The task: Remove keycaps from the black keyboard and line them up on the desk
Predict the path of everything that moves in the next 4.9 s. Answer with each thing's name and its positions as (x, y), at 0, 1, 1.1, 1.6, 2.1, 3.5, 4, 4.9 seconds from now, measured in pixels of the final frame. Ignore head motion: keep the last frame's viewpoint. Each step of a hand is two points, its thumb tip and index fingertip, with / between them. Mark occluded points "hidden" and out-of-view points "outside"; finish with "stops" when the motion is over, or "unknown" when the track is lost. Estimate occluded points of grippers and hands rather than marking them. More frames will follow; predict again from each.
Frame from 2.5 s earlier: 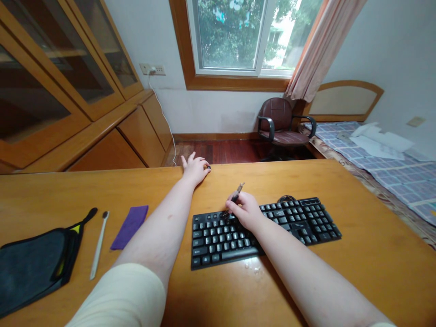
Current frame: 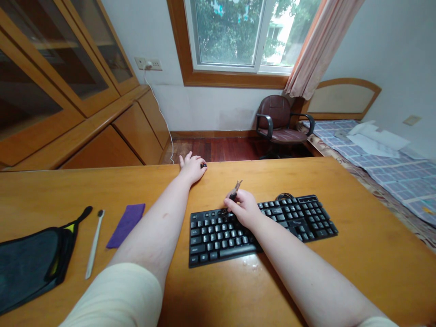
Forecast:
keycap puller: (233, 193) (256, 177) (259, 175) (247, 182) (229, 194) (222, 205) (228, 201) (227, 201)
black keyboard: (263, 228) (263, 228) (263, 228) (265, 226) (254, 237) stops
left hand: (206, 167)/(206, 165) (230, 199)/(233, 198) (244, 232)/(246, 223) (242, 261)/(240, 221) (223, 227)/(218, 216) (221, 220)/(220, 216) (223, 224)/(224, 213) (225, 219)/(225, 214)
right hand: (224, 200)/(228, 205) (248, 176)/(247, 183) (251, 173)/(250, 179) (238, 186)/(241, 189) (221, 197)/(225, 199) (216, 212)/(218, 214) (221, 205)/(223, 207) (221, 203)/(224, 207)

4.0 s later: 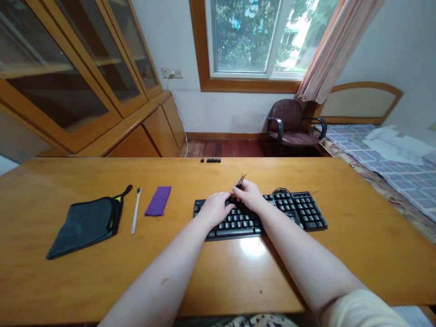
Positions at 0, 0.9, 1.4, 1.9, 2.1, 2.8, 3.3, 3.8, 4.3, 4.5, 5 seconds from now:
keycap puller: (238, 186) (238, 186) (242, 184) (240, 184) (241, 184) (237, 192) (240, 190) (238, 155) (230, 155) stops
black keycap: hidden hidden (230, 196) (225, 192) (222, 192) (225, 190) (229, 188) (229, 159) (225, 160) stops
left hand: (234, 206)/(235, 198) (236, 201)/(235, 199) (235, 200)/(234, 193) (229, 194)/(232, 190) (230, 193)/(231, 189) (227, 187)/(224, 184) (228, 188)/(228, 186) (227, 189)/(229, 190) stops
right hand: (233, 189)/(234, 191) (233, 187)/(236, 191) (236, 183)/(238, 188) (233, 186)/(232, 193) (235, 185)/(231, 192) (229, 194)/(226, 186) (231, 191)/(229, 186) (229, 162)/(230, 159) (226, 163)/(226, 160) stops

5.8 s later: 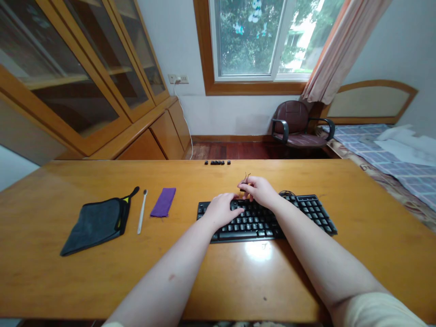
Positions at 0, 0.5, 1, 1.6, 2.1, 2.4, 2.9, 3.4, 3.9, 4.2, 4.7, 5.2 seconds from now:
keycap puller: (245, 184) (241, 187) (239, 192) (244, 194) (244, 194) (244, 194) (252, 185) (250, 187) (249, 188) (250, 189) (246, 194) (242, 159)
black keycap: hidden hidden hidden hidden hidden hidden (237, 198) (235, 199) (233, 197) (233, 196) (231, 194) (236, 163)
left hand: (243, 210)/(241, 198) (239, 211)/(239, 200) (239, 208)/(238, 202) (240, 208)/(239, 203) (240, 208)/(238, 204) (240, 209)/(238, 201) (239, 203)/(238, 196) (238, 203)/(239, 199) (235, 200)/(237, 195) (234, 195)/(236, 194) (231, 190)/(229, 191) (230, 189)/(231, 191)
right hand: (239, 186)/(239, 188) (235, 190)/(236, 194) (234, 197)/(235, 199) (234, 197)/(237, 201) (235, 196)/(239, 201) (238, 191)/(243, 197) (241, 184)/(245, 190) (241, 182)/(244, 191) (238, 185)/(240, 193) (237, 188)/(240, 194) (234, 197)/(232, 191) (237, 165)/(238, 162)

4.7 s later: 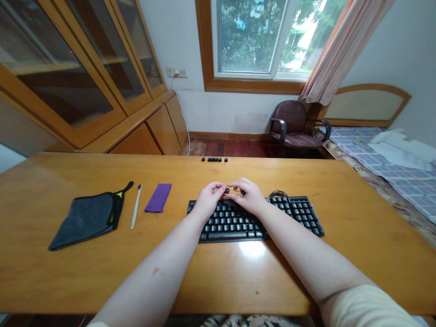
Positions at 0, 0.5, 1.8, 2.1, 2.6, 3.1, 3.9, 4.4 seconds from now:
keycap puller: (241, 192) (239, 157) (233, 156) (233, 157) (233, 157) (240, 142) (240, 181) (238, 186)
black keycap: (227, 191) (232, 160) (229, 160) stops
left hand: (227, 187)/(225, 188) (226, 186)/(227, 188) (227, 187)/(227, 190) (226, 186)/(227, 190) (226, 186)/(227, 190) (227, 189)/(228, 191) (237, 204)/(236, 193) (241, 206)/(240, 201)
right hand: (230, 194)/(227, 188) (233, 162)/(235, 160) (230, 162)/(231, 159) (230, 162)/(231, 159) (230, 162)/(231, 159) (235, 141)/(235, 145) (234, 186)/(236, 189) (230, 193)/(233, 196)

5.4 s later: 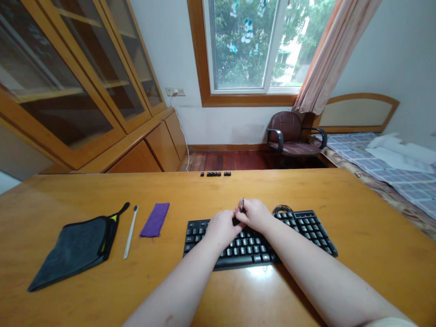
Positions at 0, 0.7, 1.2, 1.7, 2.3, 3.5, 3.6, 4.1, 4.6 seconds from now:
keycap puller: (241, 208) (251, 194) (249, 195) (245, 198) (249, 193) (238, 170) (238, 170) (236, 170) (241, 154)
black keycap: hidden (239, 209) (235, 209) (233, 206) (232, 204) (236, 175) stops
left hand: (244, 222)/(240, 221) (241, 214)/(240, 206) (239, 213)/(239, 208) (236, 209)/(236, 204) (231, 202)/(230, 201) (235, 209)/(239, 210) stops
right hand: (237, 208)/(240, 212) (240, 195)/(246, 203) (237, 198)/(246, 205) (237, 200)/(239, 210) (243, 194)/(237, 192) (235, 175)/(237, 174) (235, 175)/(237, 174) (234, 175)/(235, 173) (236, 154)/(234, 162)

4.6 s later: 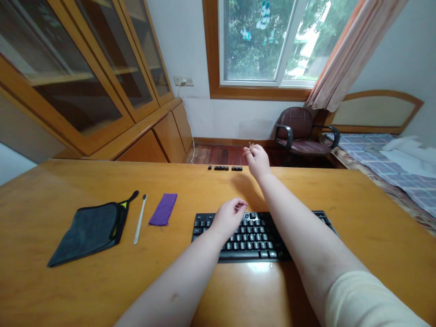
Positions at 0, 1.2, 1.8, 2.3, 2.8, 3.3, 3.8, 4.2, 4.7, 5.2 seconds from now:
keycap puller: (252, 149) (254, 206) (258, 202) (256, 203) (256, 202) (267, 194) (265, 197) (264, 197) (262, 196) (258, 201)
black keycap: hidden hidden hidden hidden hidden (253, 207) (245, 204) (244, 206) (243, 210) (239, 204)
left hand: (245, 207)/(248, 207) (254, 221)/(252, 217) (255, 221)/(253, 213) (254, 221)/(252, 213) (255, 221)/(251, 215) (254, 218)/(252, 204) (246, 208)/(248, 203) (246, 210)/(248, 205) (248, 213)/(250, 207) (245, 209)/(247, 203)
right hand: (247, 149)/(244, 157) (246, 214)/(247, 214) (250, 206)/(251, 209) (247, 210)/(252, 210) (250, 207)/(254, 213) (254, 197)/(259, 204) (250, 199)/(251, 205) (250, 199)/(254, 210) (249, 199)/(254, 208) (246, 205)/(251, 212)

